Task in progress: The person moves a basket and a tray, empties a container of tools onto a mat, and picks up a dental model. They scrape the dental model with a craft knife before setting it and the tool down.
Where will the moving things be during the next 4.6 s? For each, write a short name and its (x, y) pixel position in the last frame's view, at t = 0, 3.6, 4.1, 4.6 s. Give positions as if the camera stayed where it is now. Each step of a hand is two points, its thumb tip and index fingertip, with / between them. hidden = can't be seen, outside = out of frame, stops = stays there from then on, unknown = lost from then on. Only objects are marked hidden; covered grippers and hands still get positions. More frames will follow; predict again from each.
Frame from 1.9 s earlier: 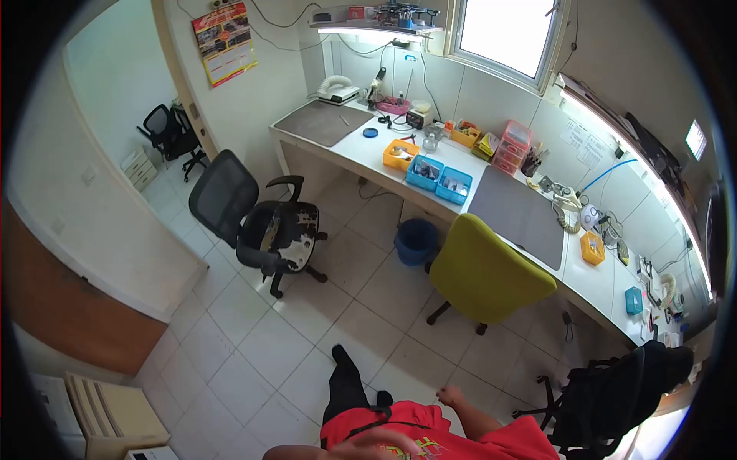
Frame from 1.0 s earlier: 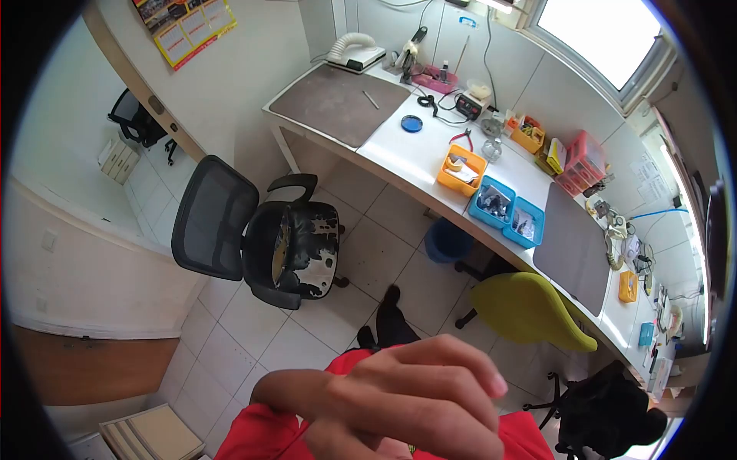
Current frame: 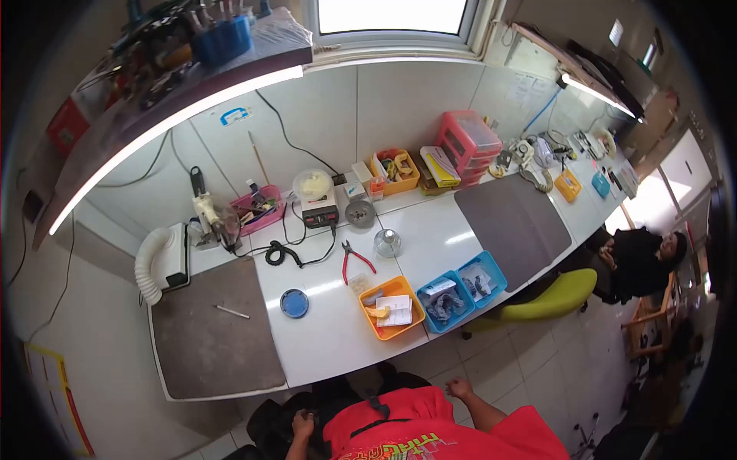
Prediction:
orange plastic basket with paper slips: (391, 308) hidden hidden (417, 256)

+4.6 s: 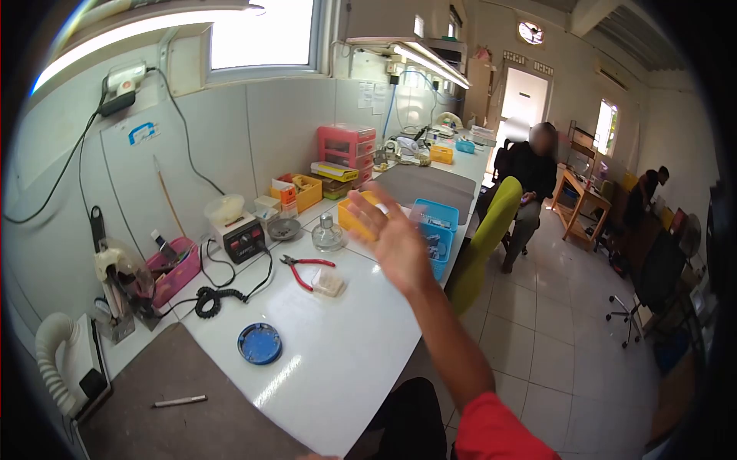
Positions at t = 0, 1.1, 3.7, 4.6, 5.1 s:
blue plastic basket with dental casts: (433, 251) (433, 251) hidden (322, 347) (322, 347)
silver craft knife: (180, 401) (180, 401) (180, 401) (163, 371) hidden
left hand: outside/(287, 448) outside/(210, 450) unknown
right hand: (452, 221)/(389, 193) (493, 403)/(429, 343) unknown

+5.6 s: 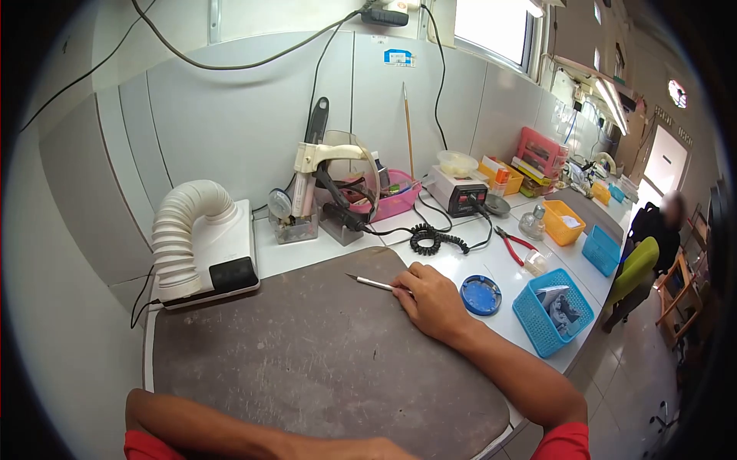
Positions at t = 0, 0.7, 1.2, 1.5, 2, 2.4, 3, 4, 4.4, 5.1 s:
cream-framed clear face shield: (330, 164) (330, 164) (325, 160) (328, 158) (339, 153) (380, 146) (391, 144) (397, 161) (396, 160) (403, 164)

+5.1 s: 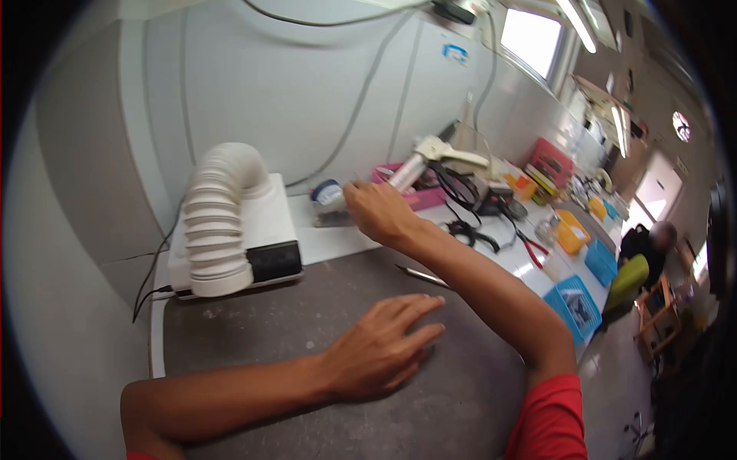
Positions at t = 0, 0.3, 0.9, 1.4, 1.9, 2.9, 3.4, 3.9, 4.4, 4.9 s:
clear plastic container: (334, 206) (346, 216) (473, 366) (458, 372) (458, 369) (456, 358) (433, 326) (442, 297) (440, 314) (420, 231)
small jar with blue lid: (327, 194) (345, 213) (458, 369) (454, 366) (454, 364) (482, 257) (482, 250) stops
bunch of rotary burs and polishing bits: (334, 217) (343, 236) (442, 392) (427, 379) (425, 372) (437, 363) (413, 323) (427, 296) (414, 325) (414, 325)
red sandpaper piece: hidden hidden hidden hidden hidden hidden hidden (412, 292) (395, 305) (379, 317)
left hand: (416, 357)/(444, 329) (418, 354)/(453, 327) (442, 416)/(457, 322) (442, 405)/(416, 308) (447, 409)/(416, 308) (435, 406)/(406, 300) (399, 354)/(404, 267) (375, 335)/(384, 269) (371, 330)/(388, 287) (365, 330)/(378, 311)
right hand: (351, 208)/(354, 199) (372, 229)/(372, 219) (491, 389)/(501, 371) (458, 367)/(468, 333) (467, 380)/(461, 342) (480, 273)/(491, 241) (451, 299)/(441, 288) (459, 323)/(458, 261) (459, 342)/(460, 275) (446, 240)/(450, 209)

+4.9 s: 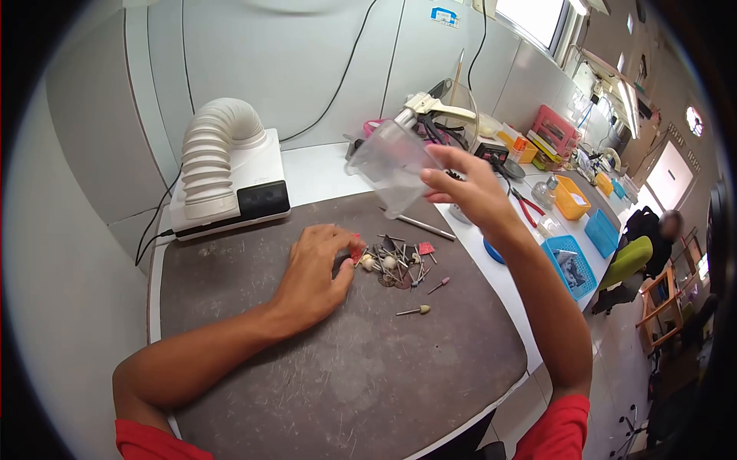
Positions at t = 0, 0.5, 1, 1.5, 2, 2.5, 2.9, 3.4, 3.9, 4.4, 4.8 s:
clear plastic container: (393, 166) (342, 198) stops
red sandpaper piece: (357, 252) (356, 245) (322, 226) (327, 234) (333, 242) (338, 250) (340, 255) (343, 261) (352, 259) (346, 258) (335, 257)
left hand: (343, 264)/(356, 246) (347, 262)/(354, 253) (324, 233)/(323, 226) (310, 231)/(306, 228) (324, 241)/(323, 233) (339, 255)/(344, 241) (349, 274)/(356, 265) (343, 266)/(358, 258) (353, 262)/(371, 249) (351, 254)/(360, 246) (354, 255)/(361, 249)
right hand: (419, 175)/(428, 151) (371, 184)/(366, 197) (418, 215)/(422, 206) (359, 187)/(363, 182) (348, 217)/(354, 215) (441, 247)/(445, 245) (390, 244)/(388, 244) (387, 232)/(394, 225) (646, 383)/(647, 378) (487, 368)/(493, 365) (574, 345)/(572, 342)

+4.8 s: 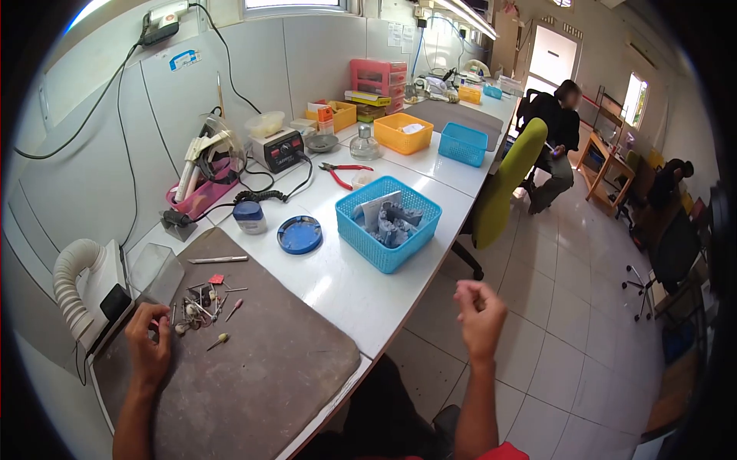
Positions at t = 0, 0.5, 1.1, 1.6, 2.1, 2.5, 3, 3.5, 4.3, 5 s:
silver craft knife: (219, 260) (219, 260) (219, 260) (219, 260) (239, 310) (297, 409) outside outside outside (265, 395)
blue-grey dental model: (395, 221) (392, 223) (335, 247) (231, 363) (246, 374) (244, 373) (244, 373) (241, 373) (232, 380) (200, 382)
left hand: (161, 318)/(163, 311) (155, 318)/(158, 313) (156, 315)/(158, 309) (242, 405)/(242, 383) (246, 401)/(248, 387) (245, 400)/(243, 391) (245, 400)/(243, 390) (244, 397)/(240, 388) (231, 393)/(228, 383) (213, 402)/(186, 352)
right hand: (457, 287)/(455, 285) (412, 218)/(416, 207) (349, 221)/(348, 208) (209, 307)/(204, 293) (216, 250)/(214, 250) (262, 424)/(249, 402) outside outside outside (226, 400)/(232, 378)

